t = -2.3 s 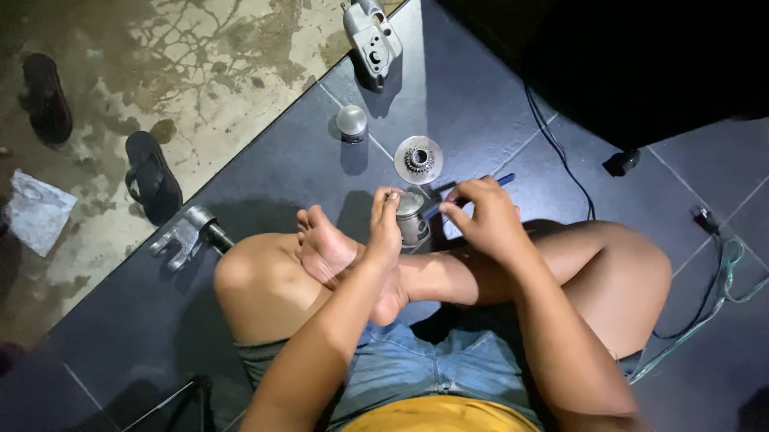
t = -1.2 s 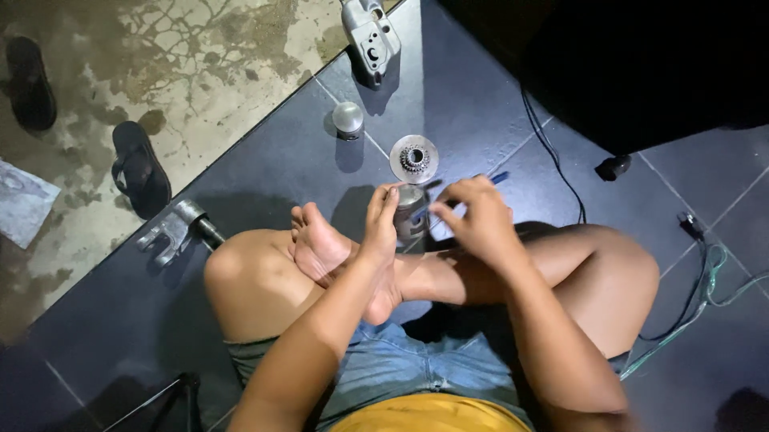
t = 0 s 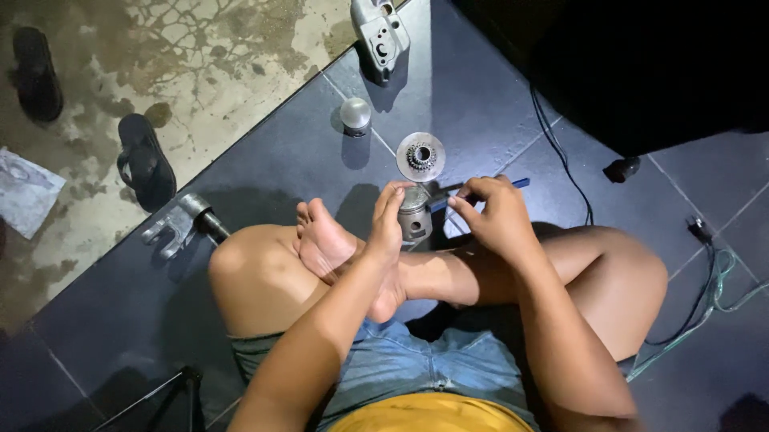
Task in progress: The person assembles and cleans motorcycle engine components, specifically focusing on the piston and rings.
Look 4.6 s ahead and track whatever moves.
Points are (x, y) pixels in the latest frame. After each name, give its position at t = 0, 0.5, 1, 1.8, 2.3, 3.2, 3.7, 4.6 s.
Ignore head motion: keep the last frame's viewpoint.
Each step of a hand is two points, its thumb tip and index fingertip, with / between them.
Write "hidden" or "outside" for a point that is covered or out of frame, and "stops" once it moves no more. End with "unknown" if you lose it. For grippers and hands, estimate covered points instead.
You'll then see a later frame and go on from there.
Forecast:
silver engine piston: (415, 214) (415, 215) (415, 216) (423, 206) (425, 202) (427, 211) stops
blue-handled brush: (475, 196) (460, 203) (457, 202) (481, 186) (467, 199) (475, 192) (469, 197) (474, 191)
left hand: (399, 191)/(413, 189) (402, 194)/(414, 187) (401, 195)/(413, 191) (426, 217)/(422, 181) (439, 220)/(427, 178) (422, 212)/(429, 185) (426, 212)/(431, 186) (429, 213)/(424, 183)
right hand: (451, 203)/(463, 200) (438, 213)/(448, 207) (433, 213)/(444, 207) (464, 192)/(473, 190) (453, 211)/(459, 203) (455, 196)/(464, 194) (450, 202)/(461, 199) (458, 193)/(468, 192)

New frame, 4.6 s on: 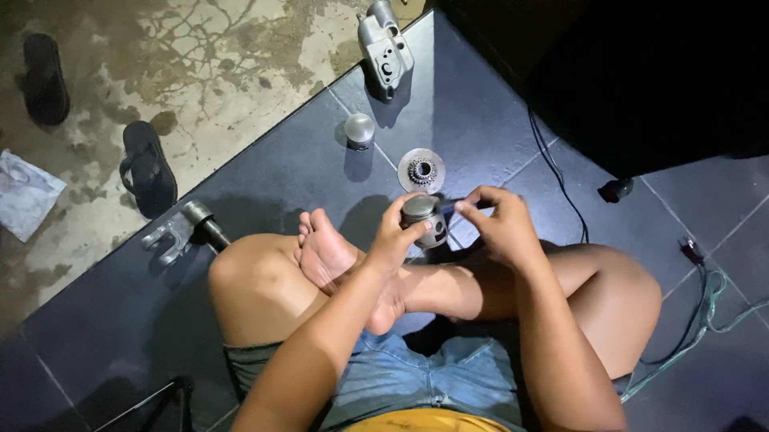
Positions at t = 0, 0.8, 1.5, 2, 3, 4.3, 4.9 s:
blue-handled brush: (473, 205) (470, 210) (467, 211) (487, 204) (470, 215) (459, 216) (456, 217)
left hand: (429, 226)/(423, 197) (427, 228)/(426, 198) (431, 230)/(417, 193) (434, 237)/(427, 196) (437, 236)/(430, 200) (168, 254)/(152, 245) (189, 268)/(166, 286)
right hand: (457, 206)/(467, 206) (453, 215)/(460, 218) (451, 216)/(457, 216) (460, 200)/(475, 205) (445, 215)/(457, 216) (443, 213)/(447, 209) (438, 215)/(444, 211)

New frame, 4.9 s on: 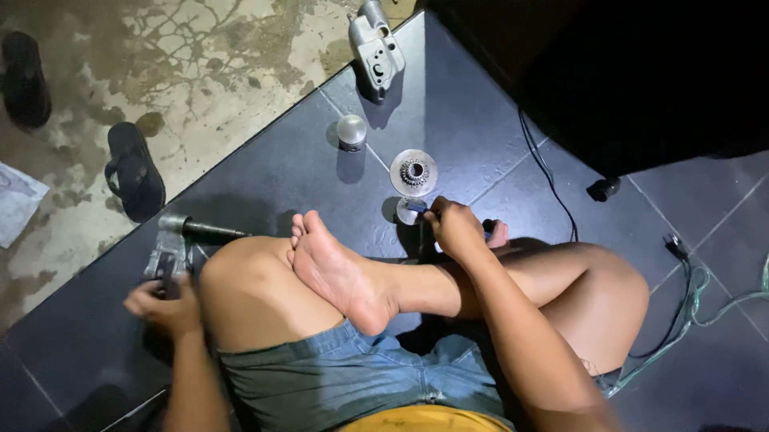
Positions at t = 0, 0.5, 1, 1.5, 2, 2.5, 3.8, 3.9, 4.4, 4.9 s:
blue-handled brush: (446, 216) (444, 218) (446, 214) (441, 221) (435, 222) (431, 223) (434, 219) (436, 221) (459, 219) (447, 211)
left hand: (176, 272)/(154, 290) (191, 277)/(175, 281) (186, 279)/(171, 280) (173, 282)/(159, 283) (196, 274)/(181, 280) (196, 276)/(184, 281) (193, 279)/(169, 280) (181, 266)/(159, 270) (405, 223)/(416, 191) (421, 228)/(402, 191)

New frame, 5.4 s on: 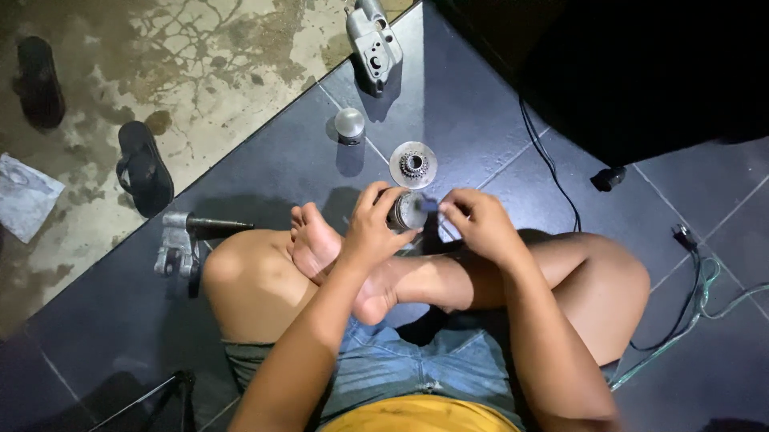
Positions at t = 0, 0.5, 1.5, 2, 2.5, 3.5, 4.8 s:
right hand: (441, 208)/(446, 208) (426, 225)/(433, 219) (430, 214)/(436, 212) (437, 207)/(444, 206) (436, 216)/(442, 212) (439, 210)/(445, 204) (431, 224)/(437, 214)

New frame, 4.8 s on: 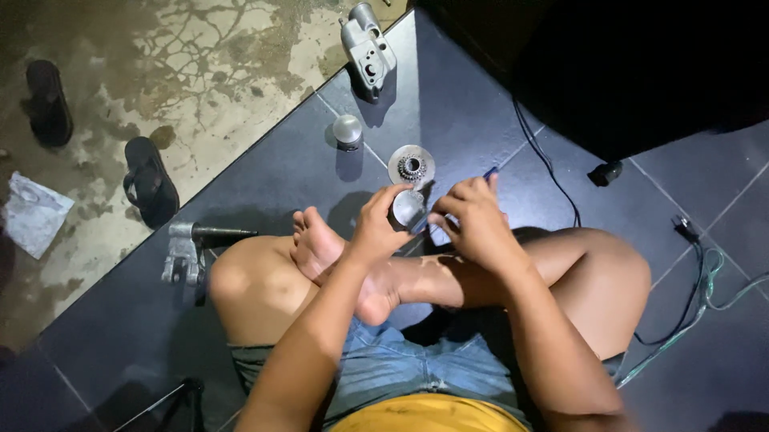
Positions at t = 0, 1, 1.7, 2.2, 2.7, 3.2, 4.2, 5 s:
blue-handled brush: (452, 199) (446, 206) (446, 207) (451, 197) (449, 206) (453, 203) (450, 204) (449, 215)

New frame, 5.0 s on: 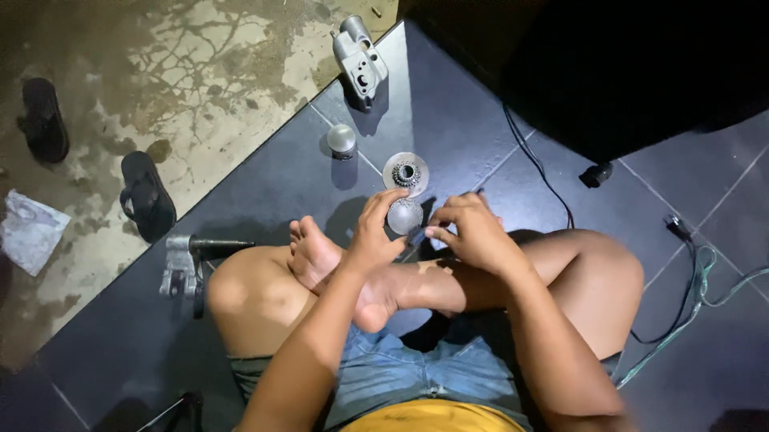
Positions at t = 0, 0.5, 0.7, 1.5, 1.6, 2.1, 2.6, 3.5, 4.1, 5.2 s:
blue-handled brush: (442, 220) (459, 200) (446, 210) (445, 220) (450, 214) (444, 220) (458, 206) (450, 218) (448, 224) (440, 219)
right hand: (427, 234)/(434, 227) (442, 208)/(449, 201) (430, 223)/(436, 213) (429, 232)/(436, 225) (436, 225)/(442, 216) (427, 233)/(434, 227) (440, 212)/(447, 204) (439, 227)/(446, 219) (434, 232)/(439, 227) (429, 219)/(434, 216)

